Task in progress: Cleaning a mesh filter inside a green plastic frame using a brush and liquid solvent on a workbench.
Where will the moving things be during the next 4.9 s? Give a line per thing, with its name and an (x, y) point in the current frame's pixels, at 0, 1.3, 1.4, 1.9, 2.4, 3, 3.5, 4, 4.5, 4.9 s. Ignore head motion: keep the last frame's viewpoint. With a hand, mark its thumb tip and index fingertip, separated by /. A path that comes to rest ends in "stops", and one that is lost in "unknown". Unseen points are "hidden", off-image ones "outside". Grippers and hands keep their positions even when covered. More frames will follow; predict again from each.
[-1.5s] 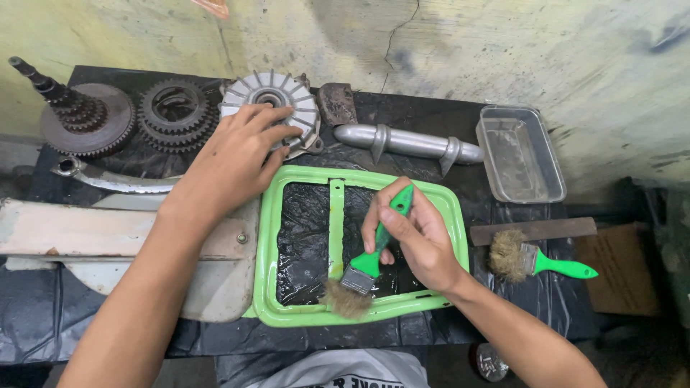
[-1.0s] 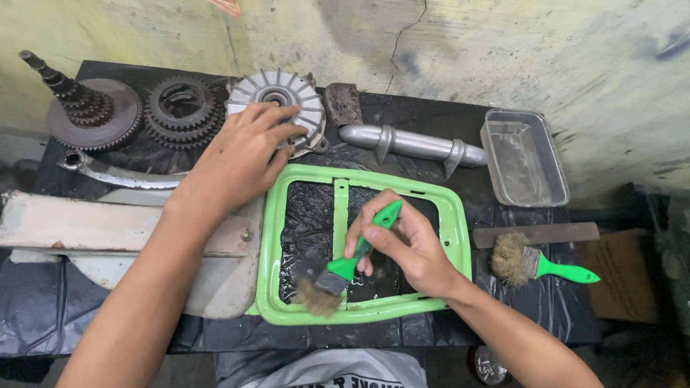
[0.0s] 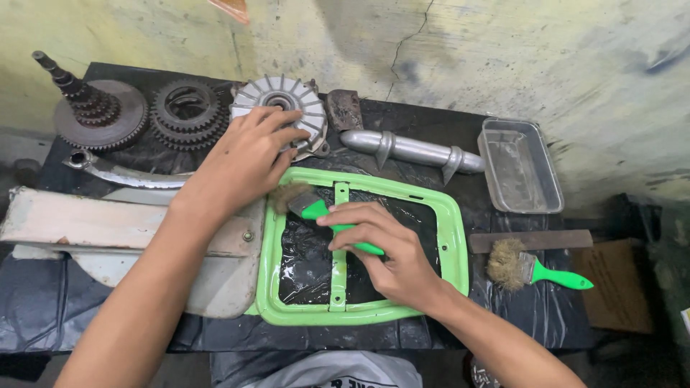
green-handled paintbrush: (322, 214) (325, 211) (325, 212) (319, 218) (373, 207) (377, 237) (372, 267) (371, 252) (369, 204) (371, 256)
right hand: (341, 241)/(327, 251) (340, 244)/(324, 244) (338, 244)/(323, 246) (326, 253)/(319, 253) (373, 233)/(365, 234) (396, 244)/(387, 253) (404, 258)/(390, 266) (392, 263)/(379, 270) (384, 221)/(372, 223) (399, 235)/(381, 245)

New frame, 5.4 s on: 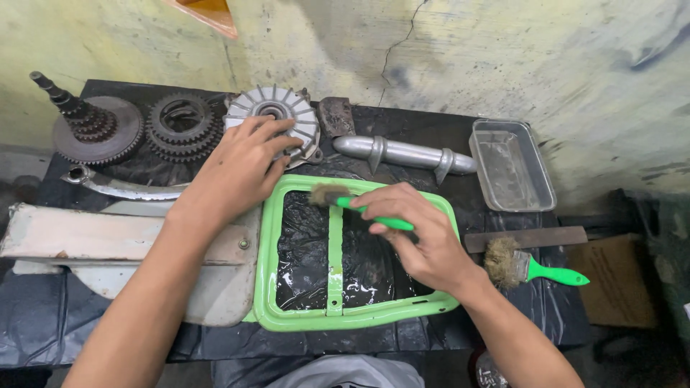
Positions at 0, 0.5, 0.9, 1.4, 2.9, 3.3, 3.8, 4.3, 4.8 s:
green-handled paintbrush: (355, 205) (403, 192) (432, 184) (448, 221) (431, 233) (455, 196) (424, 237) (424, 222) (440, 182)
right hand: (368, 222)/(358, 218) (408, 180)/(403, 179) (451, 156)/(439, 160) (450, 185)/(445, 191) (421, 191)/(411, 196) (463, 154)/(452, 158) (415, 197)/(401, 198) (427, 179)/(418, 182) (458, 144)/(453, 143)

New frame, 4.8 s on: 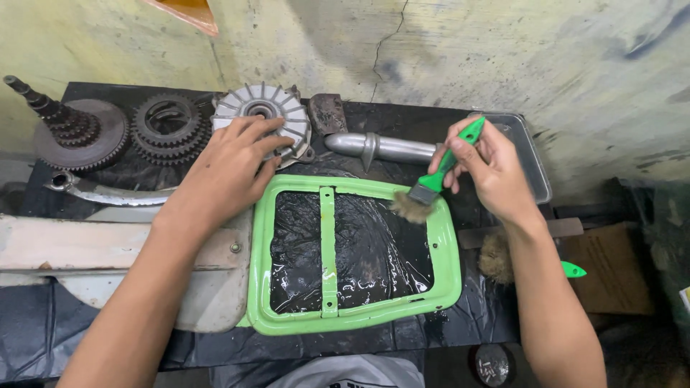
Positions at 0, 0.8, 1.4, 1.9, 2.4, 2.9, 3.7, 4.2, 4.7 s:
green-handled paintbrush: (434, 179) (449, 178) (448, 201) (449, 211) (450, 200) (451, 211) (448, 225) (445, 243) (442, 239)
right hand: (451, 139)/(447, 138) (465, 137)/(457, 142) (451, 160)/(444, 164) (447, 169)/(440, 175) (455, 163)/(446, 166) (449, 172)/(443, 177) (444, 189)/(437, 195) (433, 213)/(421, 216) (430, 205)/(417, 208)

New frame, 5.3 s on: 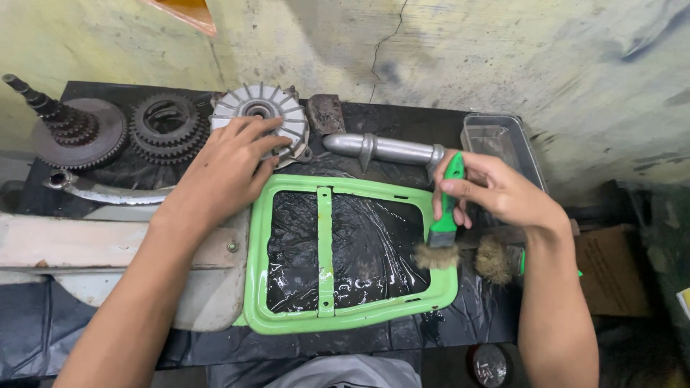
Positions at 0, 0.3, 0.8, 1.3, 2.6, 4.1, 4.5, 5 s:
green-handled paintbrush: (445, 219) (445, 225) (453, 175) (451, 179) (452, 178) (441, 182) (370, 181) (392, 179)
right hand: (441, 186)/(431, 186) (441, 190)/(432, 193) (469, 138)/(464, 140) (467, 142)/(460, 144) (458, 142)/(452, 148) (442, 154)/(437, 162) (395, 177)/(390, 174) (409, 164)/(404, 164)

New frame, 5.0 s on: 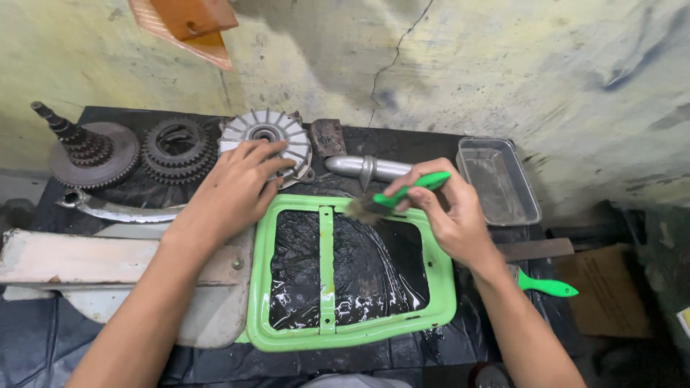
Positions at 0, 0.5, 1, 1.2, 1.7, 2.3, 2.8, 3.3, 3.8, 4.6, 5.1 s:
green-handled paintbrush: (390, 199) (441, 204) (451, 205) (444, 230) (434, 251) (435, 246) (432, 245) (406, 223) (392, 228) (355, 263) (355, 218)
right hand: (406, 186)/(401, 185) (446, 180)/(442, 179) (465, 176)/(458, 176) (446, 197)/(439, 198) (418, 211)/(411, 215) (426, 203)/(414, 203) (421, 203)/(413, 207) (416, 181)/(411, 184) (405, 187)/(399, 191) (372, 217)/(363, 222) (386, 202)/(379, 200)

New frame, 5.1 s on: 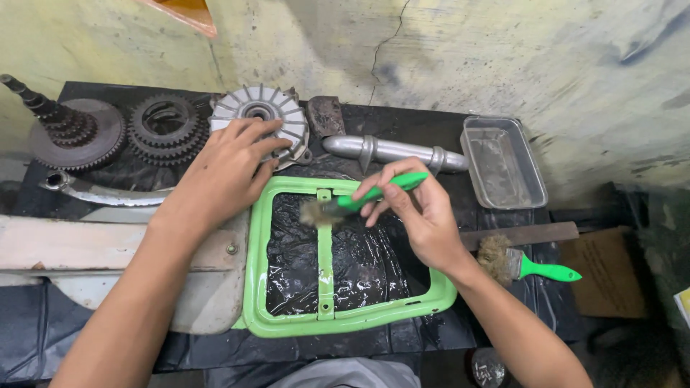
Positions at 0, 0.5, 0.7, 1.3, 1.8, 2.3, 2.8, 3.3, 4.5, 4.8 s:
green-handled paintbrush: (355, 202) (360, 192) (338, 251) (348, 235) (370, 192) (367, 201) (361, 213) (373, 187) (364, 253) (377, 181)
right hand: (388, 184)/(380, 182) (385, 199)/(377, 197) (363, 259)/(351, 267) (375, 234)/(368, 242) (414, 172)/(405, 180) (409, 175)/(401, 179) (401, 183)/(391, 183) (417, 170)/(409, 165) (387, 203)/(375, 212) (424, 162)/(413, 164)

